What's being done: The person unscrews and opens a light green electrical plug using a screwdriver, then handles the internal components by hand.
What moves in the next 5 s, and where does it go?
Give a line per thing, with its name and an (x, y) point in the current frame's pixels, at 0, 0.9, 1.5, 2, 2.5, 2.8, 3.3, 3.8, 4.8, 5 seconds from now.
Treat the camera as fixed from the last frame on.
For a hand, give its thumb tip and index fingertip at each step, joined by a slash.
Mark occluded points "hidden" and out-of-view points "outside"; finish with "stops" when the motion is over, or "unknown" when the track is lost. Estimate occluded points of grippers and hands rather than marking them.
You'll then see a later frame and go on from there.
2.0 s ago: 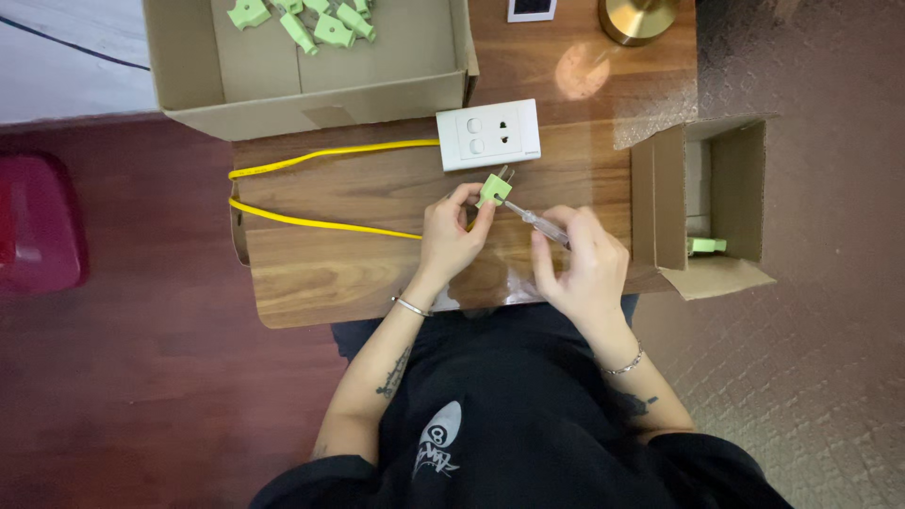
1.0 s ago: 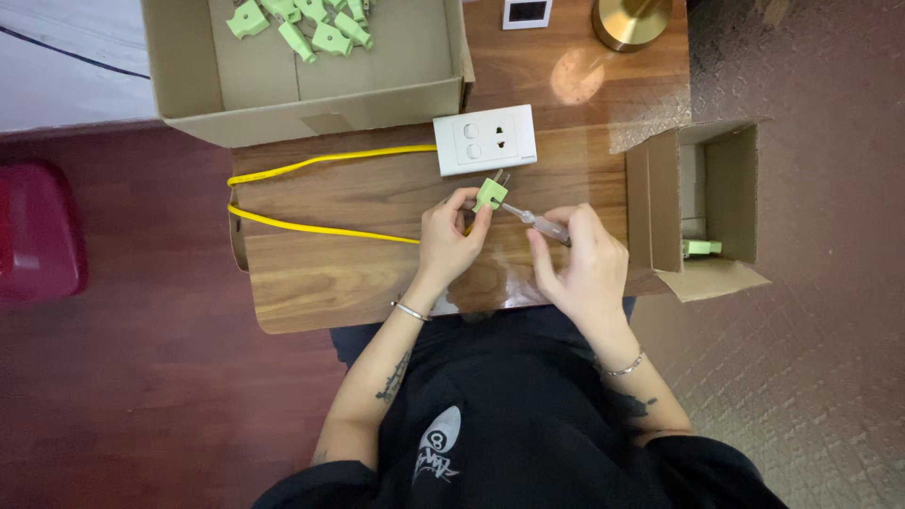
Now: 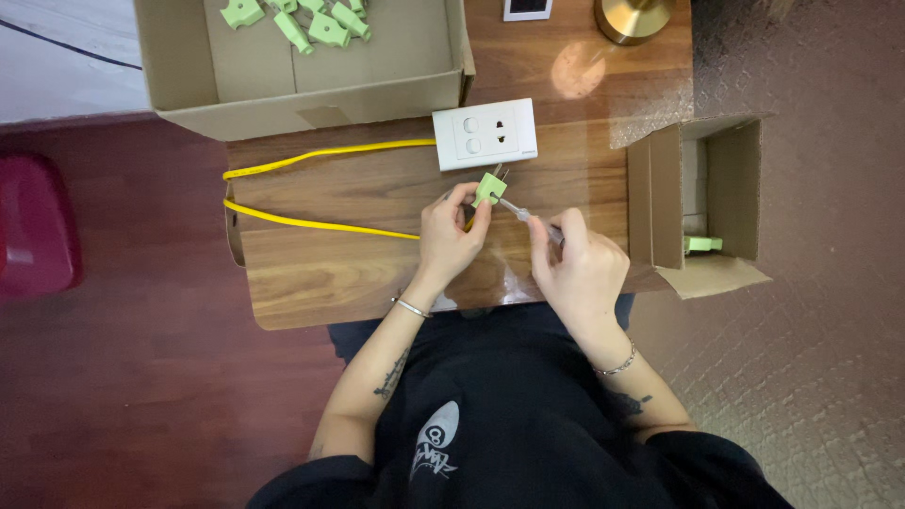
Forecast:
light green plug with yellow cord: (491, 188) (492, 189) (492, 189) (493, 191) (491, 189) (491, 188) (492, 189) (492, 190) (502, 181) (521, 144)
clear-handled screwdriver: (534, 222) (537, 222) (533, 219) (532, 215) (535, 215) (557, 210) (571, 160) (563, 160) (577, 163) (577, 163)
right hand: (534, 224)/(552, 231) (547, 235)/(549, 225) (543, 237)/(544, 225) (535, 227)/(544, 222) (539, 215)/(559, 227) (569, 207)/(570, 214) (568, 175)/(582, 181) (563, 179)/(577, 176) (513, 182)/(501, 173) (518, 152)/(517, 135)

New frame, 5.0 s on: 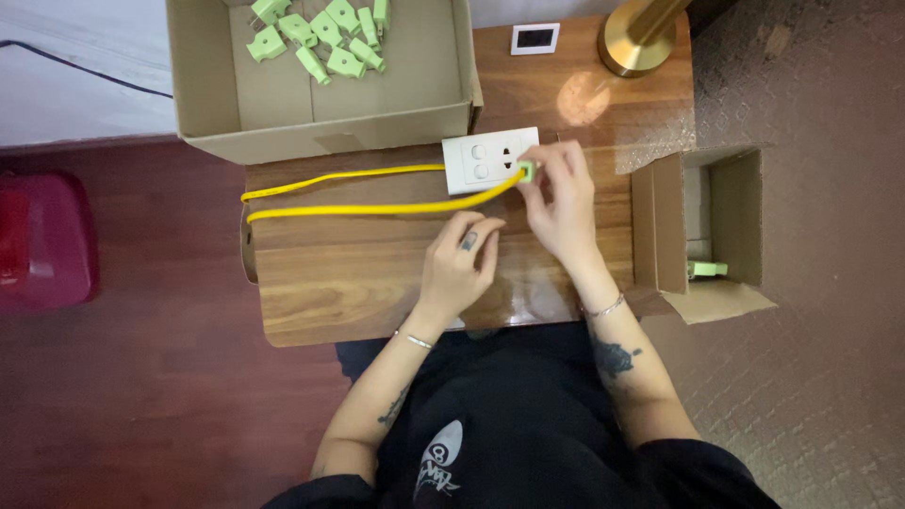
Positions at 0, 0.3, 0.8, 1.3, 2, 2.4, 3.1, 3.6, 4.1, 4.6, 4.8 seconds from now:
light green plug with yellow cord: (527, 171) (519, 147) (516, 150) stops
left hand: (494, 231)/(502, 225) (477, 200)/(467, 184) (490, 185)/(461, 149) (491, 184)/(476, 146) (490, 185)/(481, 150) (487, 182)/(478, 149) (481, 165)/(466, 146) (480, 165)/(467, 149) (476, 164)/(464, 148) (503, 186)/(472, 146) (504, 189)/(473, 143)
right hand: (525, 179)/(524, 162) (511, 159)/(516, 139) (505, 159)/(514, 140) stops

